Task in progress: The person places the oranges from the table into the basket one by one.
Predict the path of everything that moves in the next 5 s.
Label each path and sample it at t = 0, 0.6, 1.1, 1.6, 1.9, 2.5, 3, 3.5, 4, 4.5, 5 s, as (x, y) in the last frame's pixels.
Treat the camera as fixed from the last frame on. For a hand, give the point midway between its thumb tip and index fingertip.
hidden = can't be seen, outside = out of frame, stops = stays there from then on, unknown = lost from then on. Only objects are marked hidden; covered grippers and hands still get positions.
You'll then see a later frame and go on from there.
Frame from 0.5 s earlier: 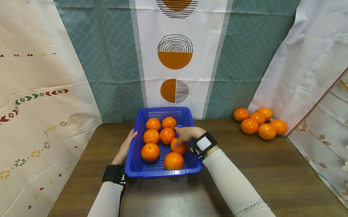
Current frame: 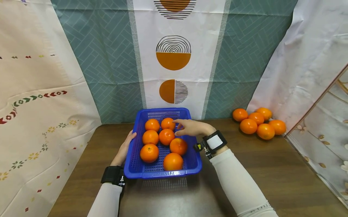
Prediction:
right hand: (172, 129) (177, 123) (191, 110) (209, 108) (222, 109) (240, 112) (242, 117) (243, 121) (243, 122) (241, 125) (235, 127)

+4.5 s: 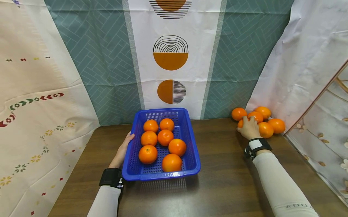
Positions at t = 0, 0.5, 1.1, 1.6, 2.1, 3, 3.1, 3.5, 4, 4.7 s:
orange: (244, 125) (242, 127) (241, 127) (241, 127) (238, 126) (220, 115) (218, 114) (206, 115) (191, 115) (173, 120)
right hand: (240, 124) (235, 126) (234, 127) (234, 127) (232, 124) (215, 113) (212, 112) (200, 113) (184, 114) (165, 121)

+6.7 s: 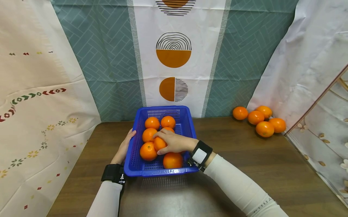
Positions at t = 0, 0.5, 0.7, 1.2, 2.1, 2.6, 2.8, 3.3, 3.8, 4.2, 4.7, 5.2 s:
right hand: (153, 146) (153, 146) (153, 146) (154, 145) (164, 125) (183, 114) (193, 110) (219, 107) (233, 107) (236, 108) (236, 110) (236, 111)

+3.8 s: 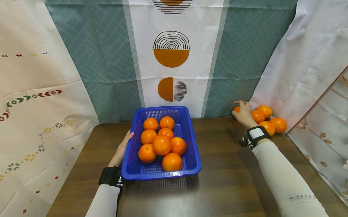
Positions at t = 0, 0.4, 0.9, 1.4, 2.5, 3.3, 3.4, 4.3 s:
orange: (239, 112) (239, 112) (239, 111) (238, 111) (230, 116) (231, 119) (230, 119) (224, 112)
right hand: (233, 107) (236, 108) (236, 109) (236, 110) (225, 118) (224, 120) (225, 120) (218, 108)

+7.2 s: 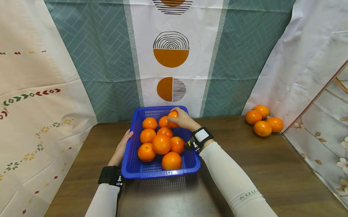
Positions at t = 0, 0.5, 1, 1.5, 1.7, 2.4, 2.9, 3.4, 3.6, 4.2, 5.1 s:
orange: (174, 118) (175, 124) (175, 126) (175, 129) stops
right hand: (167, 115) (168, 123) (169, 125) (169, 126) (169, 127) (171, 125) (170, 119) (168, 115) (172, 111) (187, 109) (219, 107)

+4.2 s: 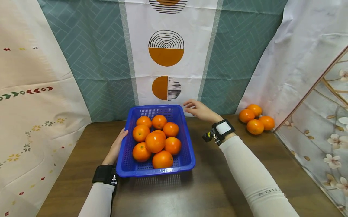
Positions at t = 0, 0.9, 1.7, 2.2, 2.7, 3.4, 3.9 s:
right hand: (182, 107) (213, 106) (247, 115) (251, 118) (251, 123) (249, 128) (248, 128)

